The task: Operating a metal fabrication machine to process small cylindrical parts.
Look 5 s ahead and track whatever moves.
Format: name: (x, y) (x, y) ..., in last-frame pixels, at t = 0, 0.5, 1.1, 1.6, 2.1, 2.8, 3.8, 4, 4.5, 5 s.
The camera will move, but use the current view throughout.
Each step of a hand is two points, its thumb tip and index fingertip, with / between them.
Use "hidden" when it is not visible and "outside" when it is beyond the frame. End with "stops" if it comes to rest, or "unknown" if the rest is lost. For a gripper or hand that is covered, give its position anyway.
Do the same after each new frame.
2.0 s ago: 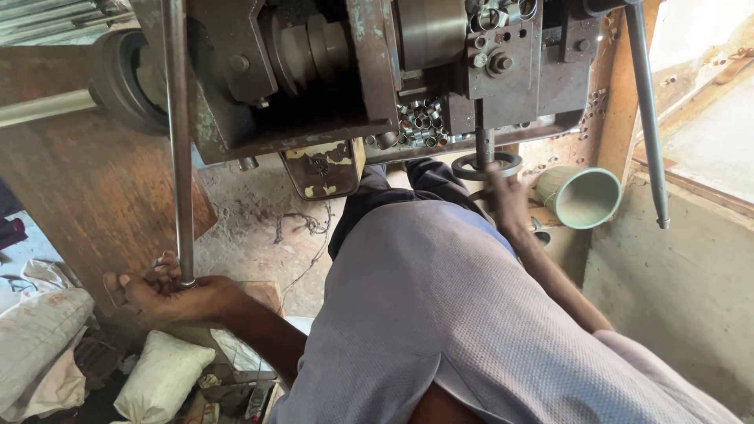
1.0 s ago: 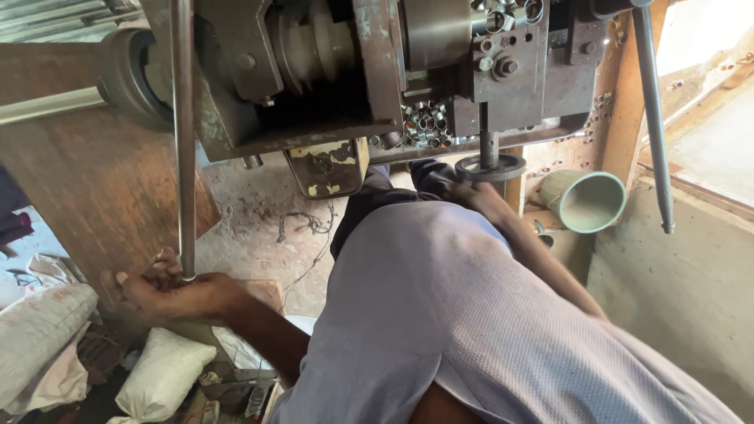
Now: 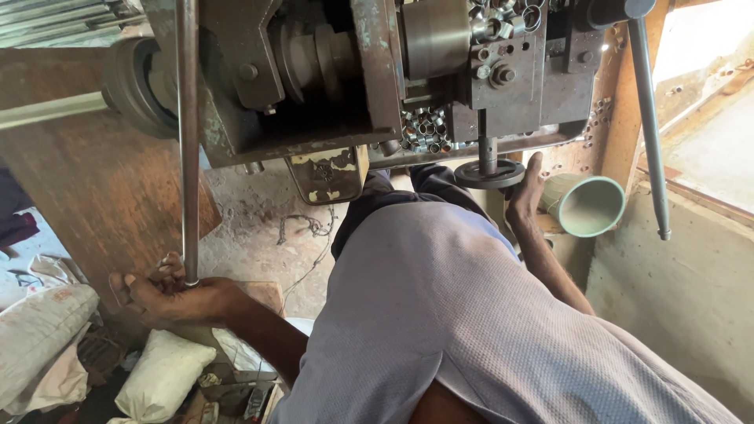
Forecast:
left hand: (140, 292)/(125, 267) (131, 292)/(119, 266) (191, 275)/(149, 280) (130, 284)/(119, 261) (152, 285)/(126, 270) (167, 276)/(137, 274) (148, 280)/(134, 259) (161, 278)/(129, 271) (139, 283)/(125, 262) (162, 275)/(134, 271)
right hand: (543, 156)/(505, 174) (456, 180)/(459, 189) (478, 172)/(468, 170) (496, 172)/(496, 174) (544, 157)/(506, 161) (492, 170)/(474, 182) (491, 181)/(473, 191) (489, 175)/(485, 165) (543, 154)/(502, 162) (545, 155)/(509, 177)

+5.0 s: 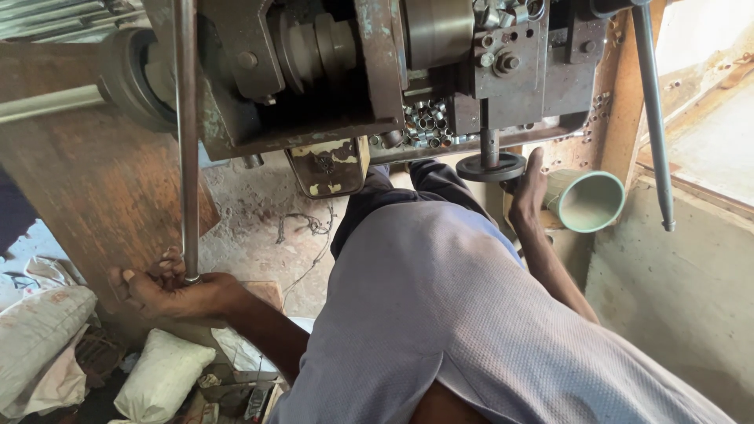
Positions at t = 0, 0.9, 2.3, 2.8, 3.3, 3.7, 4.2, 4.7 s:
left hand: (160, 273)/(131, 268) (196, 269)/(160, 272) (149, 279)/(127, 265) (162, 267)/(131, 271) (180, 271)/(152, 275) (133, 292)/(122, 264) (134, 289)/(122, 265) (155, 281)/(130, 272)
right hand: (547, 152)/(510, 174) (485, 165)/(471, 166) (543, 151)/(509, 172) (498, 174)/(488, 172) (484, 169)/(466, 166) (510, 177)/(499, 170) (542, 158)/(506, 168) (546, 152)/(516, 173)

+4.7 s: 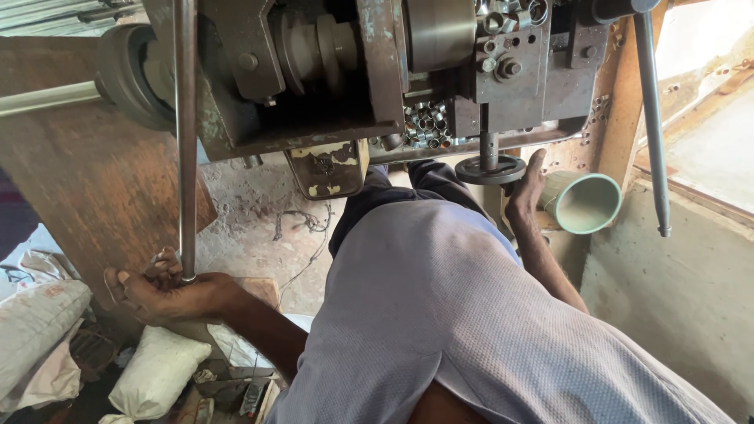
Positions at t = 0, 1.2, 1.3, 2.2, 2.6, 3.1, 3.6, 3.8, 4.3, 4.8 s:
left hand: (152, 278)/(127, 269) (148, 270)/(112, 276) (147, 284)/(118, 269) (156, 264)/(123, 269) (157, 271)/(127, 272) (159, 264)/(125, 268) (162, 256)/(124, 282) (175, 268)/(121, 272) (160, 273)/(125, 272) (157, 273)/(129, 266)
right hand: (546, 154)/(515, 175) (457, 181)/(451, 180) (464, 194)/(461, 198) (546, 155)/(511, 176) (546, 157)/(517, 181) (514, 180)/(502, 191) (465, 173)/(458, 173) (497, 190)/(489, 185) (533, 163)/(507, 170) (549, 153)/(515, 164)

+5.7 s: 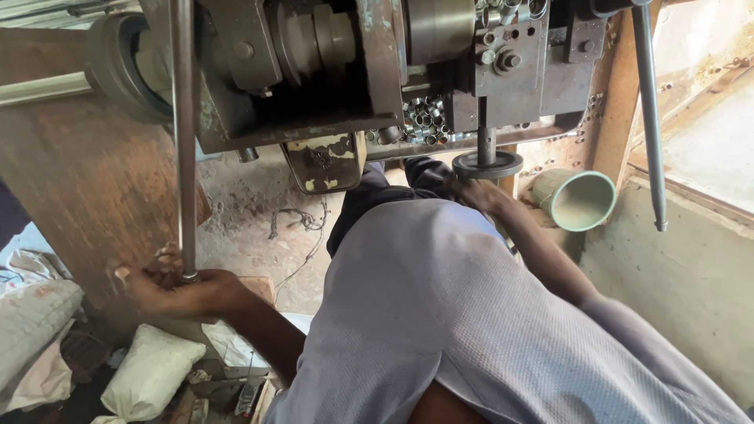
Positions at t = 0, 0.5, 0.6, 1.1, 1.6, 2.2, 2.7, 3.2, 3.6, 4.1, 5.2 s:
long steel lever: (185, 139) (186, 139) (188, 140) (185, 138) (187, 137) (192, 138) (205, 142) (185, 138) (189, 139) (187, 139) (201, 141)
left hand: (170, 263)/(129, 276) (125, 280)/(119, 257) (140, 276)/(129, 258) (149, 277)/(134, 261) (158, 271)/(129, 270) (163, 269)/(134, 265) (197, 265)/(156, 275) (153, 272)/(121, 268) (151, 272)/(130, 258) (131, 277)/(127, 255) (190, 261)/(150, 275)
right hand: (454, 180)/(456, 183) (485, 189)/(477, 188) (508, 181)/(499, 177) (540, 155)/(506, 161) (552, 150)/(518, 169) (501, 171)/(492, 175) (485, 177)/(478, 170) (478, 176)/(480, 173) (540, 158)/(508, 163) (545, 150)/(511, 167) (481, 175)/(474, 166)

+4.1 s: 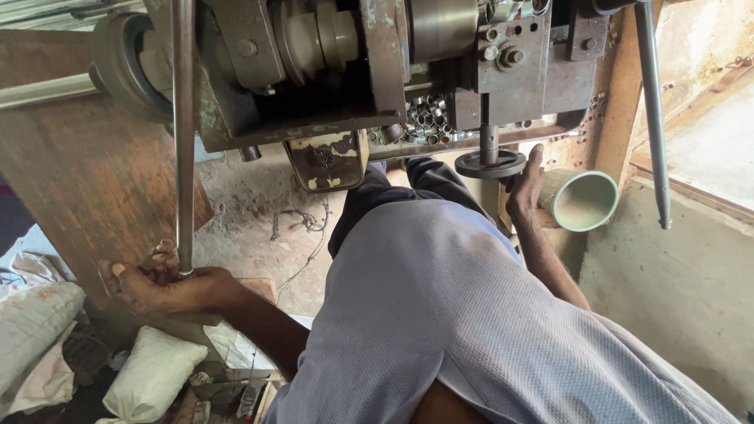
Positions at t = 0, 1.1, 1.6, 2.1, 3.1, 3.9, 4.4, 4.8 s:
long steel lever: (184, 137) (197, 139) (185, 135) (189, 135) (189, 137) (198, 141) (192, 134) (212, 156)
black handwheel: (490, 163) (489, 160) (490, 164) (492, 164) (492, 164) (480, 158) (449, 184) (449, 184)
left hand: (127, 275)/(123, 254) (186, 259)/(146, 274) (153, 277)/(127, 264) (159, 269)/(128, 265) (134, 283)/(118, 260) (201, 271)/(169, 266) (217, 239)/(218, 223) (233, 235)/(224, 219)
right hand: (543, 148)/(509, 165) (479, 173)/(472, 164) (479, 176)/(473, 173) (548, 153)/(511, 168) (498, 169)/(490, 175) (465, 177)/(455, 168) (504, 114)/(522, 86) unknown

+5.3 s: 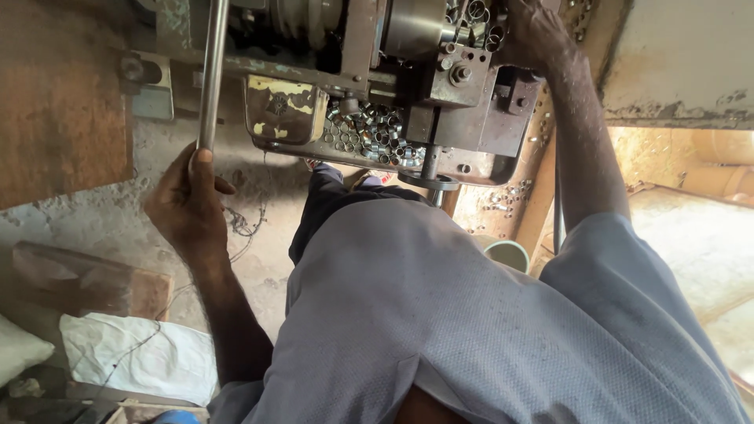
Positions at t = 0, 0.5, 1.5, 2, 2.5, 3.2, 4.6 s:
right hand: (490, 65)/(500, 2) (486, 40)/outside outside outside outside (488, 2)/outside outside

